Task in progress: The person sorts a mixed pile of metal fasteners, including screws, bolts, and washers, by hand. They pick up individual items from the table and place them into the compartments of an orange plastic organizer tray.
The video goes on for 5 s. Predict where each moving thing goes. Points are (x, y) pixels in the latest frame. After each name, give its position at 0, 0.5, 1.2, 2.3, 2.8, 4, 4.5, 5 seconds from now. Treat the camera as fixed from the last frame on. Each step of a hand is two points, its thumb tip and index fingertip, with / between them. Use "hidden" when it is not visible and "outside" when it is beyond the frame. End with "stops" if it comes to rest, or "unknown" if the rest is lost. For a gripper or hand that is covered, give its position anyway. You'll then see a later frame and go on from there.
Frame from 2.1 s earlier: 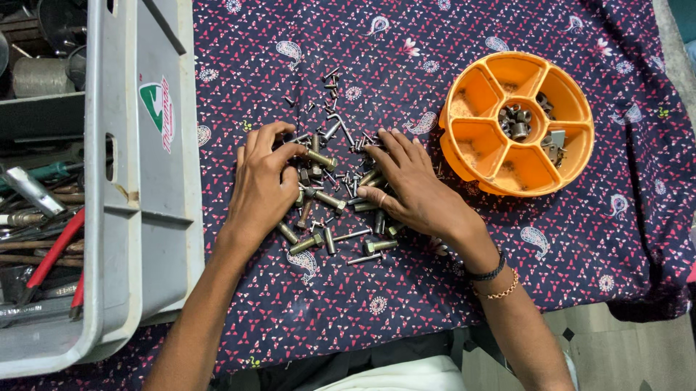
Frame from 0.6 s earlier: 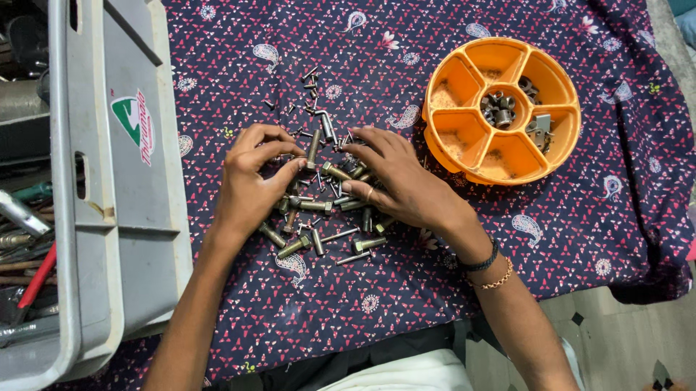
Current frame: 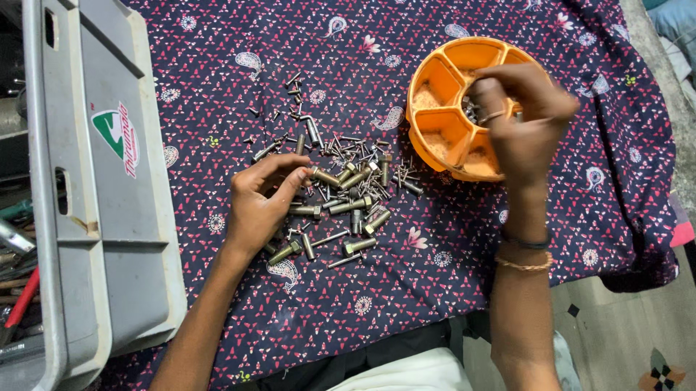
brass-toned hex bolt: (284, 252) (284, 252) (284, 252) (284, 252) (284, 252) hidden (277, 187) (283, 203)
left hand: (303, 172)/(308, 159) (306, 177)/(311, 167) (305, 175)/(310, 166) (311, 187)/(308, 180) (295, 178)/(299, 166) (232, 142)/(245, 133) (232, 144)/(243, 138) (239, 171)/(233, 157)
right hand: (478, 86)/(476, 81) (515, 95)/(516, 89) (507, 93)/(505, 86) (376, 169)/(369, 150) (393, 170)/(370, 146) (255, 280)/(232, 250) (303, 207)/(288, 197) (317, 162)/(315, 145)

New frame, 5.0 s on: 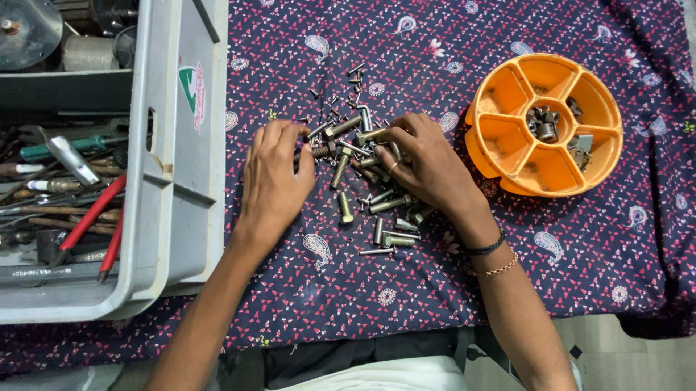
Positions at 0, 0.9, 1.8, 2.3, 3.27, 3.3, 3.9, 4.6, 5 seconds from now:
rusty dark hex bolt: (316, 152) (340, 149) (339, 147) (365, 167) (501, 108) (504, 104) (492, 117) (490, 112) (484, 116)
left hand: (304, 147)/(301, 132) (312, 136)/(314, 140) (331, 142)/(325, 137) (333, 154)/(341, 150) (336, 153)/(346, 152) (336, 153)/(346, 152) (337, 155)/(345, 153) (339, 155)/(345, 153) (348, 181)/(347, 158)
right hand: (379, 152)/(380, 135) (387, 167)/(388, 154) (464, 129)/(474, 124) (366, 193)/(369, 163) (502, 110)/(516, 100) (506, 106)/(521, 93) (503, 113)/(504, 103) (480, 116)/(485, 100) (423, 149)/(424, 135)

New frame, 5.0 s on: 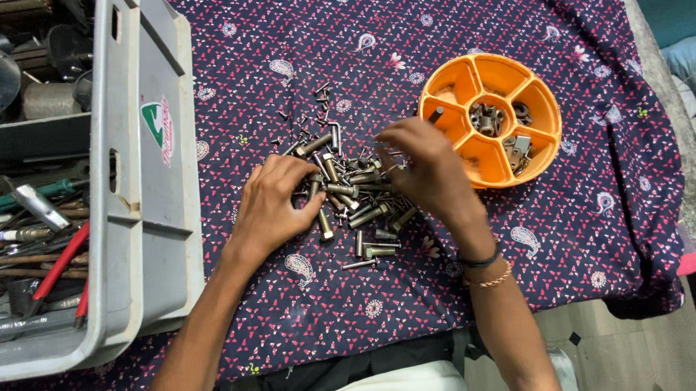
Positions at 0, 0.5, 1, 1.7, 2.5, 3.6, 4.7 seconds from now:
brass-toned hex bolt: (313, 189) (315, 171) (471, 110) (448, 125) (448, 120) (442, 127) (442, 127)
long brass-toned hex bolt: (369, 215) (369, 215) (369, 215) (369, 215) (369, 215) (365, 219) (445, 137)
left hand: (316, 192)/(313, 170) (301, 167)/(303, 156) (321, 177)/(328, 170) (316, 176)/(324, 171) (312, 174)/(320, 168) (297, 167)/(301, 160) (303, 173)/(308, 166)
right hand: (382, 155)/(381, 141) (333, 208)/(317, 181) (466, 105)/(476, 100) (447, 120)/(455, 115) (445, 119)/(456, 113) (378, 231)/(357, 204) (450, 132)/(456, 119)

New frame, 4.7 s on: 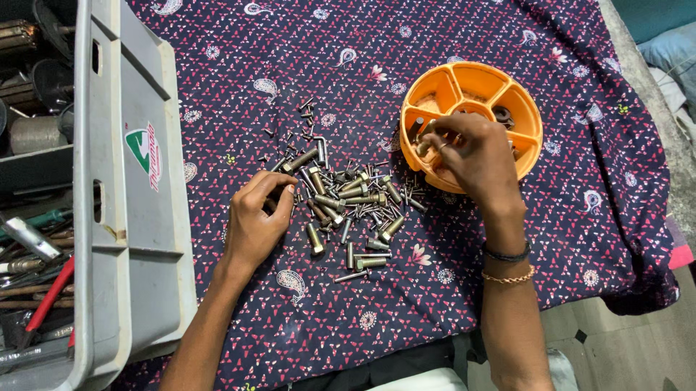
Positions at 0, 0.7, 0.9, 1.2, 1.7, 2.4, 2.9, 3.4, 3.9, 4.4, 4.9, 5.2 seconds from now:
thick steel hex bolt: (300, 160) (300, 160) (300, 160) (300, 160) (300, 160) (300, 160) (343, 149) (492, 115) (489, 135) (456, 169) (458, 164) (457, 172)
hex bolt with shiny head: (364, 200) (364, 200) (364, 200) (364, 200) (364, 200) (364, 200) (364, 200) (364, 200) (364, 200) (364, 200) (368, 191) (370, 185)
left hand: (288, 188)/(293, 181) (289, 189)/(293, 181) (289, 190)/(294, 182) (289, 190)/(293, 183) (289, 190)/(292, 183) (273, 182)/(274, 174) (281, 187)/(282, 170) (373, 198)/(379, 180) (312, 216)/(310, 208) (300, 220)/(301, 209) (368, 204)/(379, 182) (364, 204)/(370, 192)
right hand: (429, 139)/(434, 125) (423, 145)/(427, 134) (421, 141)/(424, 130) (416, 138)/(429, 129) (320, 220)/(316, 193) (331, 201)/(313, 182) (340, 155)/(331, 139) (495, 124)/(502, 102) (496, 140)/(500, 122) (492, 153)/(495, 141) (468, 156)/(473, 141) (465, 175)/(451, 157)

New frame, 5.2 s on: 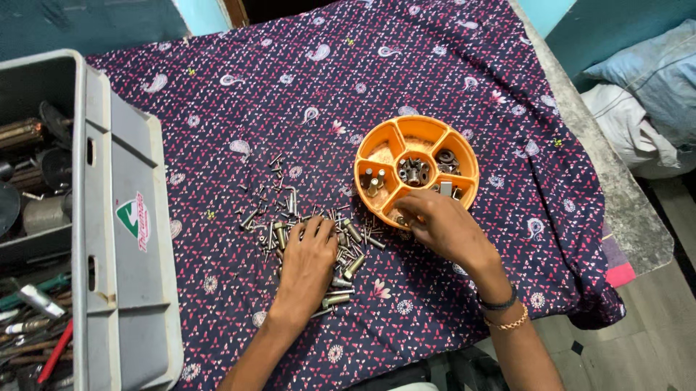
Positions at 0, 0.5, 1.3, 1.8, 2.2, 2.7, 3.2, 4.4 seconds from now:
thick steel hex bolt: (402, 218) (411, 207) (389, 181) (389, 182) (382, 180) (382, 180) (382, 180) hidden
hex bolt with shiny head: (331, 233) (333, 225) (318, 227) (321, 228) (335, 237) (333, 243) (355, 228) (391, 196)
left hand: (326, 250)/(332, 238) (332, 235)/(328, 220) (320, 232)/(313, 219) (322, 233)/(317, 220) (334, 246)/(333, 229) (327, 240)/(341, 236) (352, 227)/(346, 200) (347, 237)/(348, 222)
right hand: (409, 221)/(396, 205) (416, 217)/(408, 200) (394, 190)/(389, 173) (391, 187)/(392, 173) (354, 237)/(346, 215) (351, 239)/(346, 215) (369, 252)/(362, 228) (386, 201)/(394, 193)

